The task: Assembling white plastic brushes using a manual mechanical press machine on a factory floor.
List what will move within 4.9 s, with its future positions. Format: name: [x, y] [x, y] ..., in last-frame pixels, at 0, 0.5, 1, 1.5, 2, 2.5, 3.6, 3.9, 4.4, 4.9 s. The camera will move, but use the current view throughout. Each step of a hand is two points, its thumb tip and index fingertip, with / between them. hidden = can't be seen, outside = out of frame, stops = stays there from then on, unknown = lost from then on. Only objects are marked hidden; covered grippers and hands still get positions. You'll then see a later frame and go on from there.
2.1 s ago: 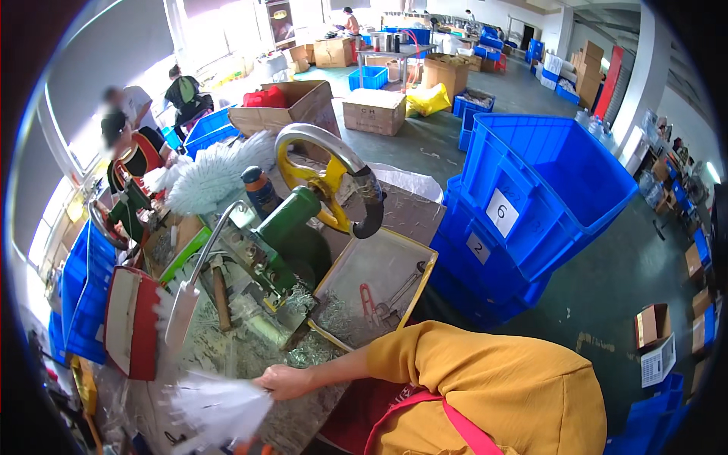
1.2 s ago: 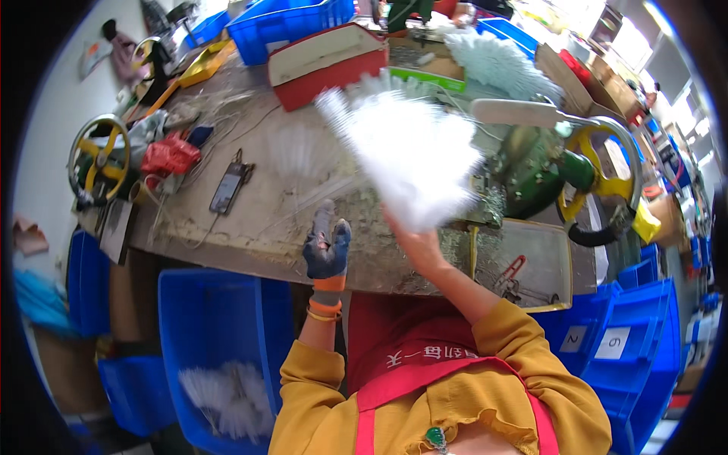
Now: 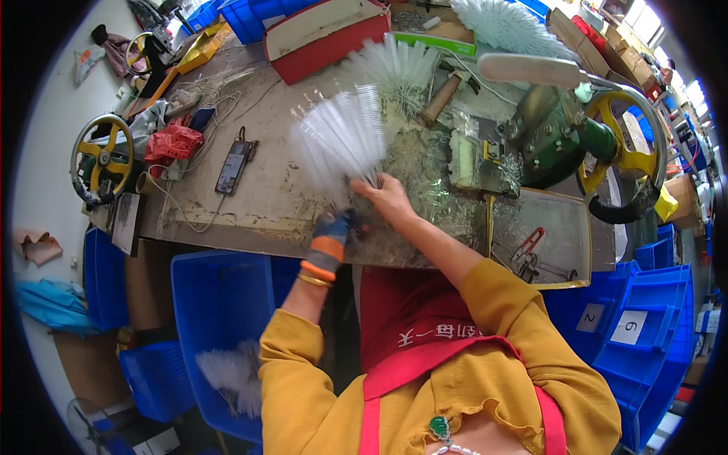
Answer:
bunch of white wire brushes: [350, 136] [345, 135] [392, 151] [365, 126] [300, 164] [361, 156] [345, 201] [362, 195] [345, 191] [421, 213]
bunch of white wire brushes: [318, 173] [310, 180] [273, 189] hidden hidden hidden hidden hidden hidden hidden
left hand: [350, 210]/[349, 205] [352, 216]/[362, 213] [346, 197]/[345, 191] [365, 223]/[374, 231] [320, 226]/[334, 213] [295, 219]/[297, 211] [366, 175]/[371, 165] [373, 158]/[381, 158] [349, 139]/[356, 137] [369, 160]/[378, 153]
right hand: [359, 187]/[367, 187] [371, 194]/[379, 175] [400, 182]/[394, 172] [372, 199]/[371, 200] [367, 179]/[363, 160] [364, 205]/[360, 197] [443, 170]/[410, 167] [351, 131]/[343, 99] [336, 116]/[339, 72] [494, 169]/[479, 165]

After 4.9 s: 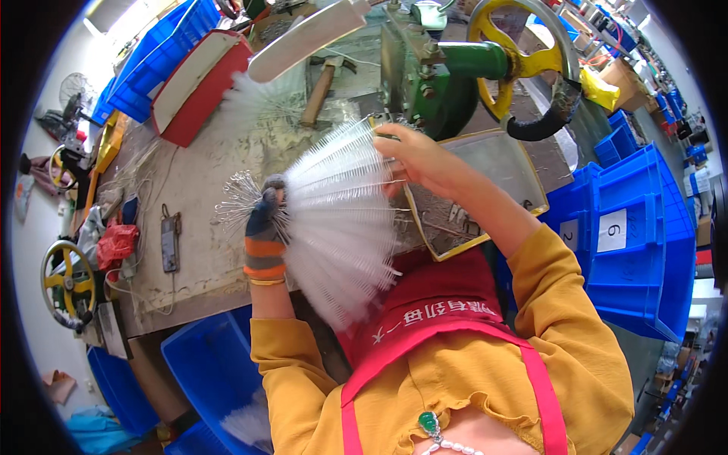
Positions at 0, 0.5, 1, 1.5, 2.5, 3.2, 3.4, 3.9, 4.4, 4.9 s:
bunch of white wire brushes: [332, 216] [335, 208] [341, 194] [336, 181] [338, 175] [342, 171] [341, 172] [349, 166] [348, 171] [342, 170]
left hand: [267, 189]/[275, 177] [295, 169]/[298, 162] [297, 159]/[304, 151] [297, 140]/[306, 135] [294, 137]/[300, 129] [297, 129]/[305, 125] [300, 131]/[306, 125] [302, 126]/[306, 120] [306, 134]/[312, 123] [296, 141]/[296, 133]
right hand: [380, 143]/[373, 143] [331, 196]/[333, 149] [552, 103]/[585, 92] [554, 61]/[555, 71] [553, 45]/[560, 54] [557, 57]/[558, 58] [557, 82]/[561, 82] [559, 57]/[562, 61] [551, 94]/[559, 92] [549, 38]/[555, 36]

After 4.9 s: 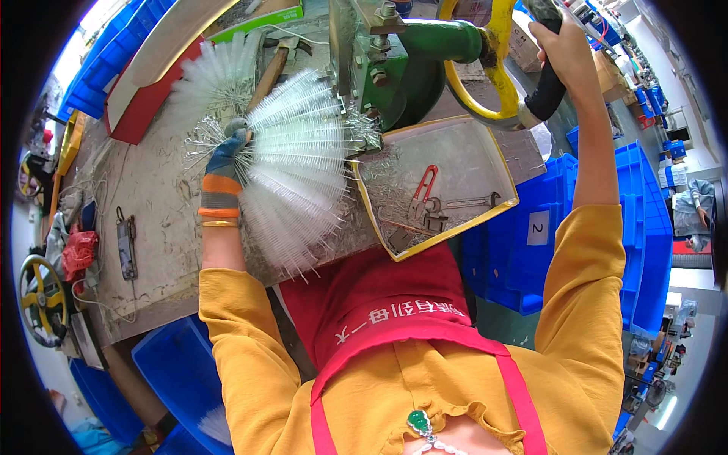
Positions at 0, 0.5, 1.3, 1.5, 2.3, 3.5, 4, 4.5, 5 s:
bunch of white wire brushes: [291, 162] [293, 159] [289, 159] [285, 162] [290, 148] [291, 151] [295, 149] [292, 149] [301, 146]
left hand: [242, 133]/[242, 124] [243, 129]/[246, 118] [248, 121]/[253, 114] [244, 121]/[250, 116] [239, 117]/[243, 109] [247, 120]/[252, 119] [251, 115]/[256, 113] [251, 116]/[255, 113] [254, 121]/[260, 119]
right hand: [532, 20]/[539, 19] [529, 84]/[547, 82] [533, 23]/[540, 27] [530, 34]/[540, 35] [536, 34]/[546, 32] [538, 41]/[549, 41] [530, 82]/[548, 81] [534, 55]/[544, 52] [524, 89]/[545, 89]

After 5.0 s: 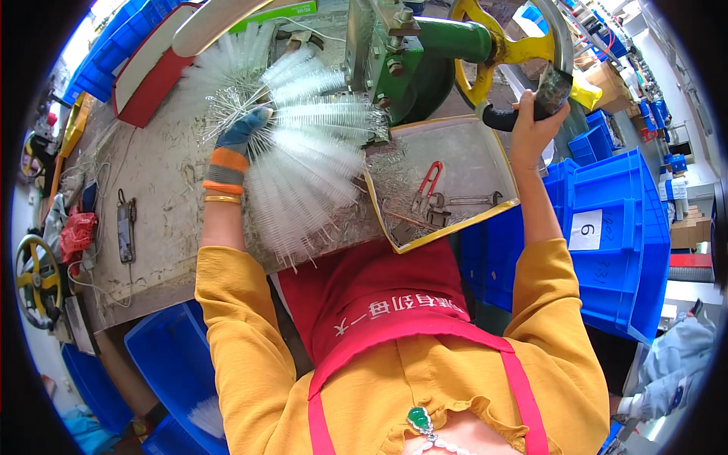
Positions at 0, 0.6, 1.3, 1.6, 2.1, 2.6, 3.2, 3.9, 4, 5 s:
bunch of white wire brushes: [305, 139] [297, 139] [293, 135] [297, 136] [292, 135] [292, 132] [293, 130] [297, 136] [297, 136] [297, 130]
left hand: [259, 112]/[265, 111] [248, 115]/[253, 112] [251, 105]/[254, 104] [249, 104]/[252, 103] [238, 114]/[242, 110] [238, 111]/[243, 106] [235, 116]/[245, 112] [245, 117]/[254, 113] [245, 118]/[255, 114] [241, 108]/[248, 106]
right hand: [526, 90]/[546, 91] [544, 37]/[547, 31] [544, 36]/[547, 30] [528, 76]/[543, 73] [543, 42]/[548, 34] [528, 87]/[545, 84] [547, 39]/[549, 39] [533, 76]/[550, 72] [531, 77]/[548, 74] [528, 80]/[546, 75]

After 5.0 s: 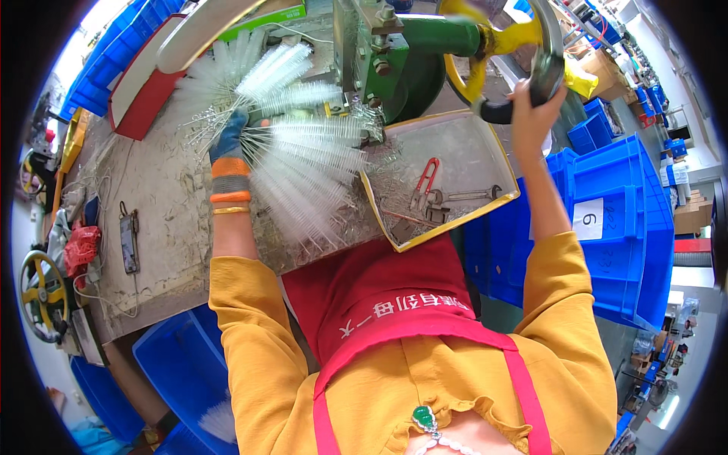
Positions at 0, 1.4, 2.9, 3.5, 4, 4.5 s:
bunch of white wire brushes: [293, 134] [282, 131] [281, 128] [283, 123] [280, 124] [278, 130]
left hand: [237, 115]/[244, 112] [225, 118]/[234, 112] [230, 114]/[235, 110] [227, 109]/[234, 105] [224, 110]/[231, 107] [233, 122]/[238, 118]
right hand: [520, 71]/[538, 66] [524, 65]/[539, 61] [530, 35]/[539, 34] [524, 62]/[538, 59] [522, 53]/[533, 52] [523, 68]/[539, 65]

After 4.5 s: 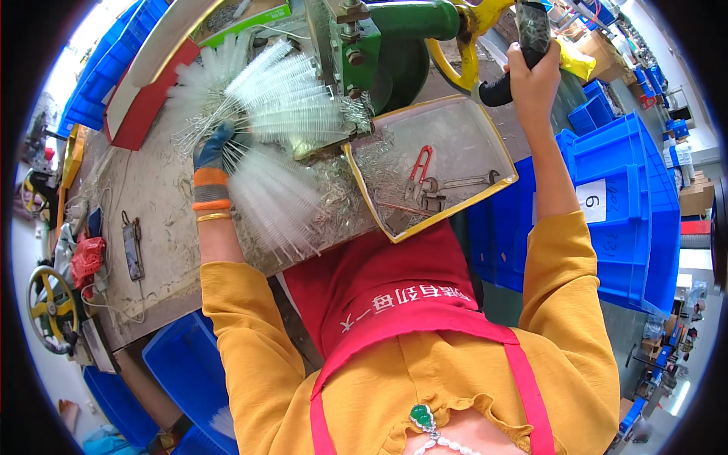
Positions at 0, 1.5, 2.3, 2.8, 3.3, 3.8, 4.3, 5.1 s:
bunch of white wire brushes: [271, 127] [279, 118] [281, 114] [276, 112] [280, 112] [279, 111] [284, 113] [278, 111]
left hand: [225, 123]/[231, 119] [227, 112]/[224, 125] [238, 117]/[236, 114] [231, 123]/[222, 121] [232, 114]/[217, 115] [226, 110]/[210, 117] [237, 108]/[226, 108] [224, 115]/[214, 118]
right hand: [512, 48]/[529, 45] [512, 54]/[531, 49] [507, 55]/[527, 51] [513, 41]/[530, 36] [504, 31]/[515, 27] [517, 17]/[526, 18] [512, 51]/[530, 50] [509, 39]/[524, 34]

